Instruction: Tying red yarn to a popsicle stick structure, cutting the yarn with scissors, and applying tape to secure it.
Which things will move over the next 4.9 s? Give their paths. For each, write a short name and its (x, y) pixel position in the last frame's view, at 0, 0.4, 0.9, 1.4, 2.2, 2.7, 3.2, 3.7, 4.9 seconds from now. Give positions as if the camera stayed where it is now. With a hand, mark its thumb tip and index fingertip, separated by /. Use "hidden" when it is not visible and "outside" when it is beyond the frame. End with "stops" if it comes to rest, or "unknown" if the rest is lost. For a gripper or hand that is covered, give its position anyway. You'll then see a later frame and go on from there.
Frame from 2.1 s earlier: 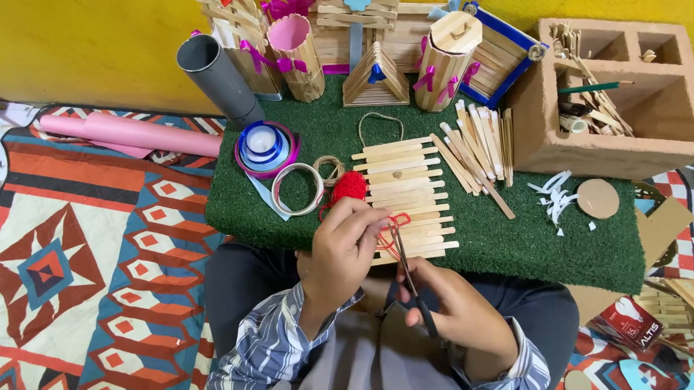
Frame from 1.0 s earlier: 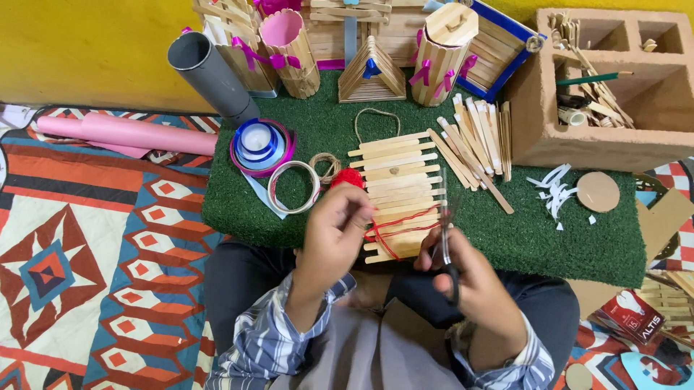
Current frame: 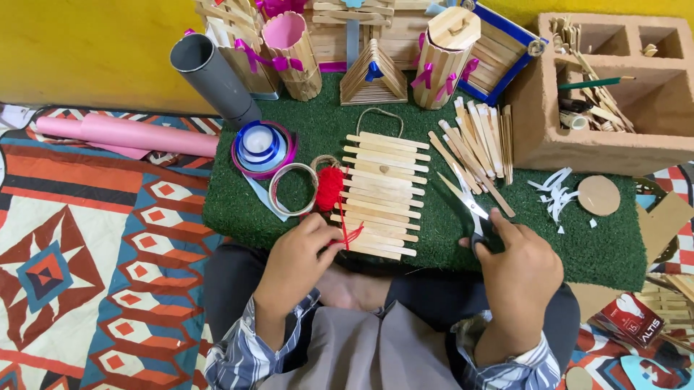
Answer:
flat popsicle stick panel with twine loop: (382, 195) (382, 195) (390, 196) (405, 193) stops
ball of red yarn: (330, 187) (330, 187) (330, 187) (350, 197) stops
short length of red yarn: (347, 236) (365, 250) (329, 246) (186, 281) (205, 237) (279, 181) stops
left hand: (340, 247)/(339, 240) (358, 260)/(359, 253) (322, 254)/(323, 250) (149, 289)/(147, 284) (159, 244)/(159, 238) (275, 198)/(261, 164) (405, 269)/(405, 268) (396, 253)/(399, 252) (408, 265)/(411, 261)
right hand: (475, 241)/(499, 214) (485, 251)/(495, 228) (395, 257)/(390, 241) (427, 246)/(422, 233) (462, 240)/(455, 236) (459, 242)/(453, 242) (446, 254)/(442, 247) (430, 259)/(438, 219) (413, 268)/(422, 256)

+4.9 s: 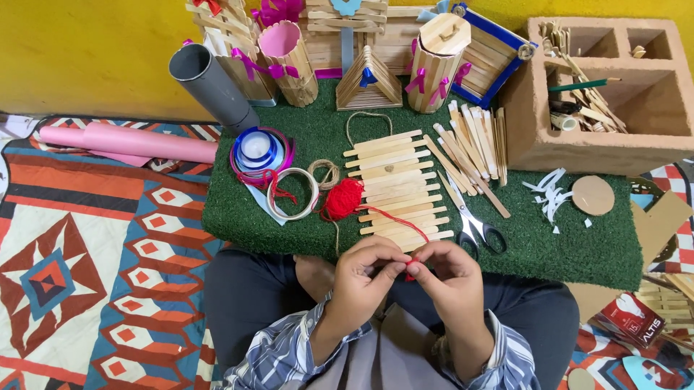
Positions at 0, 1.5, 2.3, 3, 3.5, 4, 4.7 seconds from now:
left hand: (405, 266)/(407, 263) (397, 260)/(396, 254) (401, 266)/(402, 267) (404, 266)/(408, 256) (393, 261)/(397, 253) (399, 184)/(398, 184) (390, 168)/(392, 161)
right hand: (410, 270)/(419, 258) (401, 274)/(399, 264) (406, 274)/(423, 271) (409, 272)/(410, 264) (412, 271)/(412, 260) (425, 161)/(418, 163) (414, 131)/(409, 130)

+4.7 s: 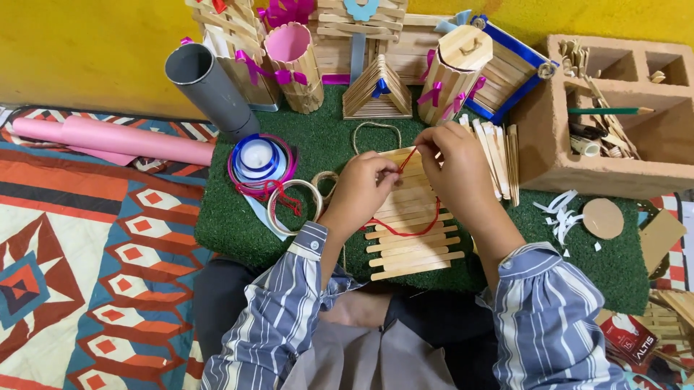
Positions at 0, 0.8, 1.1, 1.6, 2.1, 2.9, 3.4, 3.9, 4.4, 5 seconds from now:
left hand: (396, 181)/(397, 174) (381, 177)/(400, 176) (380, 179)/(397, 180) (382, 179)/(400, 173) (418, 232)/(423, 224) (417, 282)/(428, 289) (411, 266)/(416, 261) (407, 263)/(406, 245) (411, 274)/(413, 244) (424, 300)/(437, 304)
right hand: (424, 146)/(419, 146) (420, 165)/(416, 160) (415, 187)/(411, 181) (410, 189)/(413, 164) (443, 245)/(451, 232) (446, 280)/(448, 266) (425, 301)/(427, 290) (426, 298)/(427, 285) (438, 294)/(439, 287) (445, 295)/(442, 285)

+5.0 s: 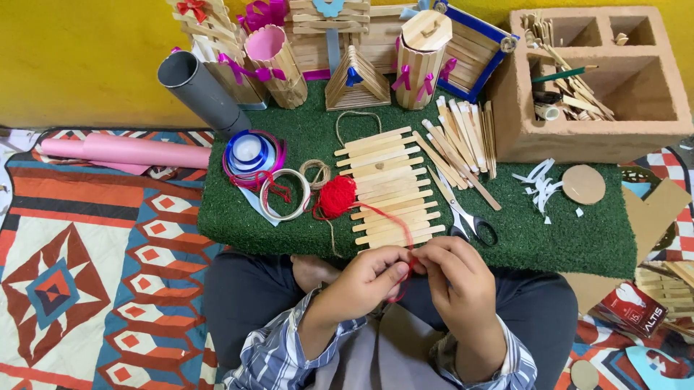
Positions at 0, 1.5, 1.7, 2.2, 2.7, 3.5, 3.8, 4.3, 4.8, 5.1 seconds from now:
left hand: (406, 268)/(418, 271) (403, 270)/(405, 266) (399, 259)/(401, 256) (393, 257)/(397, 253) (399, 263)/(398, 259) (397, 261)/(399, 261) (394, 262)/(397, 257) (395, 257)/(395, 256) (402, 269)/(402, 256) (399, 262)/(402, 257)
right hand: (423, 260)/(418, 250) (411, 272)/(413, 267) (405, 261)/(414, 257) (398, 268)/(401, 261) (409, 260)/(413, 251) (404, 268)/(406, 258) (404, 266)/(405, 259) (405, 269)/(400, 256) (408, 267)/(407, 258) (405, 260)/(409, 254)

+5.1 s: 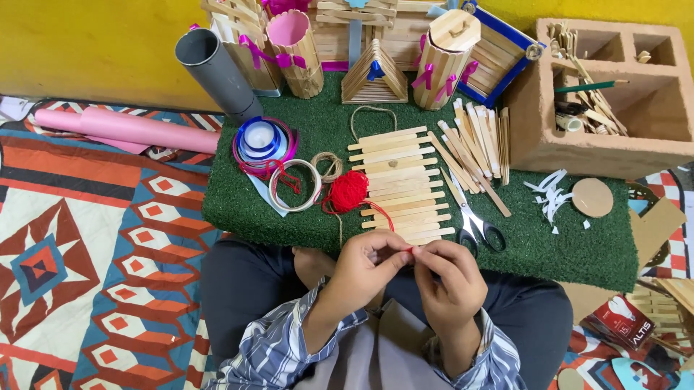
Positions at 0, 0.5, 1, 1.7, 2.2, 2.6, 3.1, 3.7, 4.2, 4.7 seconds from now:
left hand: (407, 259)/(410, 254) (405, 255)/(405, 252) (399, 255)/(402, 249) (408, 263)/(412, 256) (407, 256)/(409, 255) (410, 260)/(411, 257) (406, 256)/(409, 252) (407, 264)/(410, 258) (409, 265)/(415, 253) (410, 266)/(422, 263)

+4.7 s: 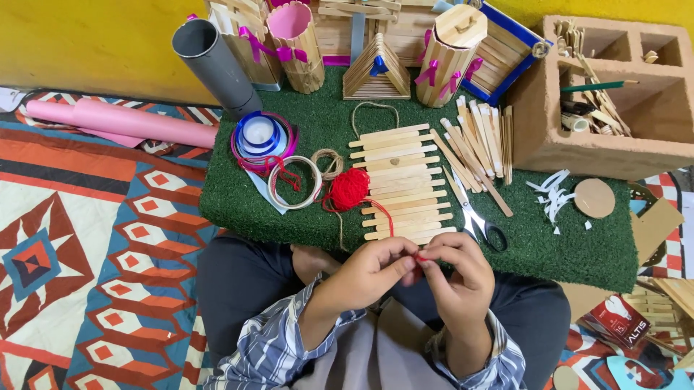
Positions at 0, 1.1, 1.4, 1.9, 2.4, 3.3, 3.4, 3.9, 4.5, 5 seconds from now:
left hand: (410, 264)/(422, 261) (407, 257)/(411, 259) (416, 263)/(413, 258) (408, 255)/(410, 255) (410, 259)/(412, 258) (409, 257)/(411, 255) (411, 259)/(413, 257) (409, 263)/(408, 264) (410, 261)/(408, 263) (405, 253)/(410, 256)

